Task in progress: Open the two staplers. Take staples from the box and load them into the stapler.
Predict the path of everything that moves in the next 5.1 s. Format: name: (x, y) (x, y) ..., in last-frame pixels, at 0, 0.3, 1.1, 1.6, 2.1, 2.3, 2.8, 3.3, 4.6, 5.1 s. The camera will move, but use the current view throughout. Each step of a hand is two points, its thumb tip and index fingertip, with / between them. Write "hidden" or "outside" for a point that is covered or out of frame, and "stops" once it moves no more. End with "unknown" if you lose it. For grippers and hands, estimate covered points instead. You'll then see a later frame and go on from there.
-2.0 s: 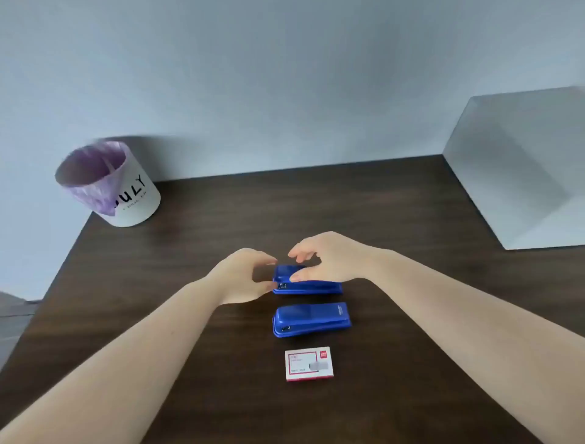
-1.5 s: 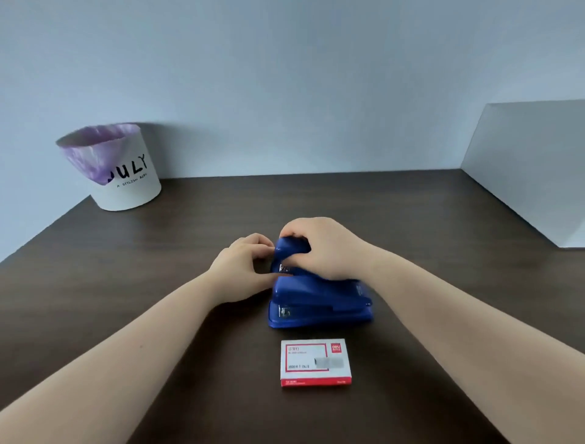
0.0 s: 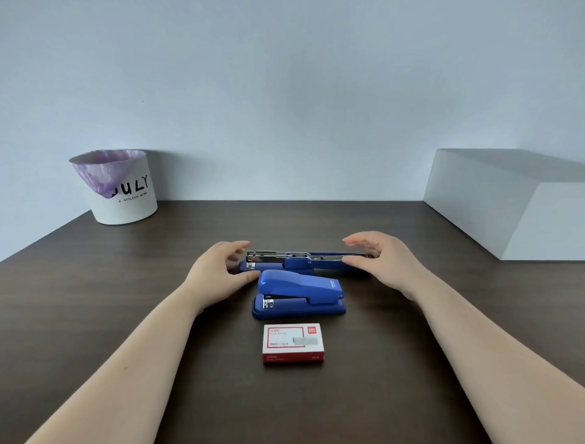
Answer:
blue stapler: (297, 262) (285, 261) stops
blue stapler: (299, 293) (299, 293) (295, 288) (284, 287) stops
red and white staple box: (292, 342) (292, 342) (292, 342) (292, 342) (292, 342) (292, 342) (292, 342) (293, 334) (279, 327) (279, 328)
left hand: (257, 270)/(251, 240) (258, 268)/(254, 272) (271, 303)/(265, 289) (248, 302)/(246, 289) (248, 300)/(250, 279) (256, 286)/(255, 264) (293, 345)/(291, 310) (289, 354)/(289, 318) (268, 348)/(256, 319) (266, 349)/(257, 320)
right hand: (343, 257)/(342, 241) (290, 289)/(285, 261) (301, 264)/(304, 241) (351, 277)/(354, 263) (348, 294)/(337, 273) (346, 295)/(335, 275) (314, 307)/(313, 299) (310, 354)/(297, 316) (331, 338)/(321, 311) (310, 335)/(303, 325)

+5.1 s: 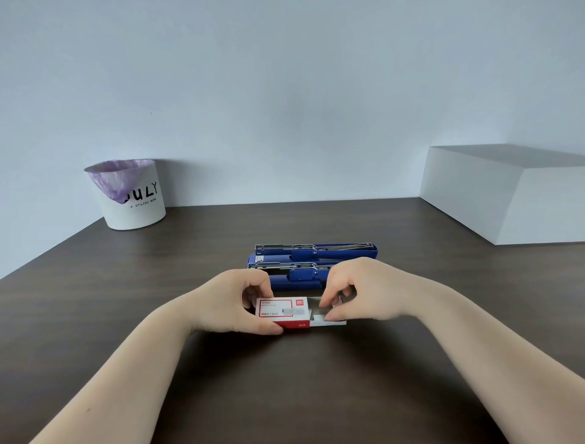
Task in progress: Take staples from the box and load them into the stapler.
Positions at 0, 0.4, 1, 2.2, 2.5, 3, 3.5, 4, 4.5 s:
blue stapler: (293, 252) (293, 252) (293, 252) (283, 253) (282, 253) (284, 253) (277, 253) (279, 253) (290, 252)
strip of metal staples: hidden (319, 312) (322, 247) (292, 245) (292, 244) hidden hidden hidden hidden
left hand: (281, 329)/(270, 304) (281, 329)/(271, 304) (254, 257)/(253, 264) (256, 257)/(266, 250) (257, 257)/(267, 250) (257, 257)/(267, 250) (257, 257)/(266, 249) (255, 256)/(261, 243) (290, 296)/(283, 293)
right hand: (321, 314)/(313, 307) (321, 313)/(312, 310) (323, 246)/(311, 240) (295, 241)/(287, 244) (293, 241)/(287, 241) (290, 235)/(285, 235) (294, 244)/(290, 256) (290, 241)/(280, 247) (305, 298)/(305, 296)

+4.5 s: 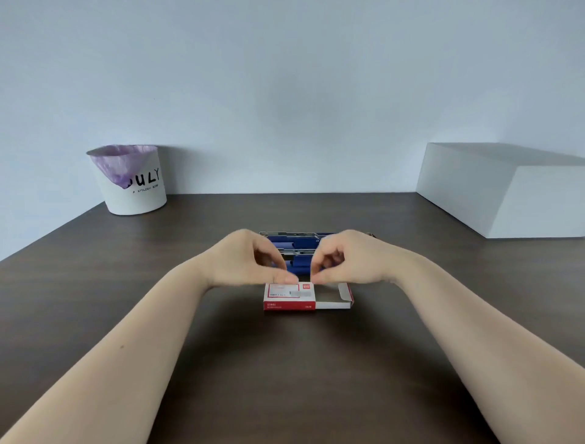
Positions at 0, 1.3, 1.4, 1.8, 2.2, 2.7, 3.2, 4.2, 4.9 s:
red and white staple box: (299, 296) (294, 283) (294, 284) (298, 290) stops
strip of metal staples: hidden hidden hidden (327, 251) (319, 237) (306, 240) (291, 247) hidden hidden
left hand: (296, 278)/(289, 276) (290, 292)/(294, 271) (290, 293)/(293, 271) (289, 304)/(289, 280) (290, 308)/(290, 280) (280, 262)/(280, 264) (259, 276)/(258, 257) (259, 275)/(256, 256) (259, 267)/(255, 249)
right hand: (309, 281)/(309, 279) (324, 288)/(315, 285) (321, 285)/(317, 286) (325, 242)/(326, 248) (321, 237)/(319, 235) (306, 241)/(299, 232) (293, 247)/(284, 240) (297, 247)/(294, 257) (292, 252)/(291, 251)

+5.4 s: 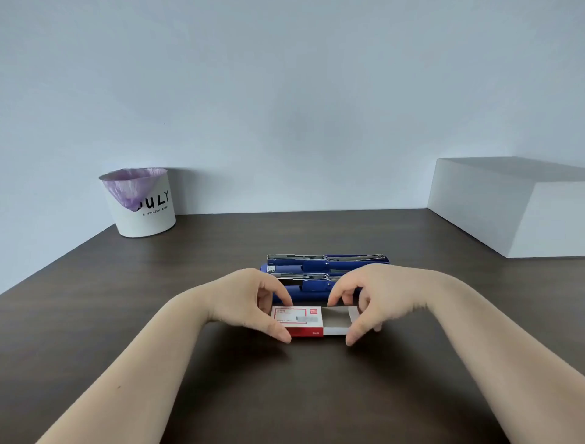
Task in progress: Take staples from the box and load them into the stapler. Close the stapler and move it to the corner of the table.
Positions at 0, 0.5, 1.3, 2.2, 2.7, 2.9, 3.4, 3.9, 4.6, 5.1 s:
blue stapler: (305, 263) (305, 263) (305, 263) (290, 257) (292, 251) (292, 251) (292, 251) (292, 251) (292, 251) (316, 242)
blue stapler: (306, 285) (306, 285) (306, 285) (306, 285) (301, 287) (302, 286) (297, 278) (288, 275) (290, 274) (295, 270)
left hand: (294, 335)/(296, 307) (302, 341)/(305, 308) (261, 271)/(264, 261) (261, 270)/(268, 260) (264, 279)/(265, 276) (266, 309)/(268, 286) (263, 297)/(265, 281) (263, 293)/(260, 278) (264, 288)/(252, 272) (266, 268)/(256, 277)
right hand: (342, 343)/(323, 309) (322, 334)/(300, 297) (372, 268)/(372, 256) (302, 246)/(293, 246) (357, 300)/(354, 280) (359, 290)/(357, 279) (335, 241)/(341, 212) (297, 268)/(291, 256) (327, 268)/(319, 245) (330, 258)/(330, 251)

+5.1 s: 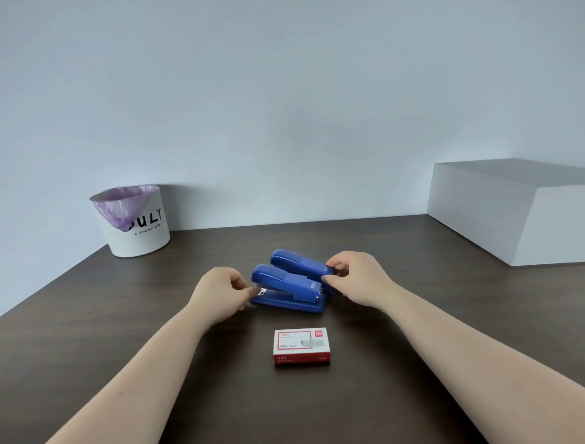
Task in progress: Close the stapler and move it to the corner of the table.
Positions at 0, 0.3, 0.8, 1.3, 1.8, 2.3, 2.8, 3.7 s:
blue stapler: (304, 265) (332, 268) (368, 259) (399, 238) (438, 201) (442, 206) (445, 204) (464, 203)
blue stapler: (289, 288) (290, 286) (308, 281) (337, 258) (355, 242) (368, 234) (369, 233) (412, 214)
left hand: (259, 288)/(249, 297) (262, 267)/(267, 285) (314, 260)/(302, 270) (339, 242)/(329, 246) (355, 228)/(349, 233) (367, 219)/(360, 227) (373, 218)/(365, 230) (411, 208)/(412, 211)
right hand: (325, 275)/(326, 267) (344, 276)/(346, 269) (366, 271)/(370, 267) (393, 257)/(399, 254) (432, 223)/(442, 226) (442, 220)/(445, 220) (444, 221)/(442, 220) (452, 217)/(446, 217)

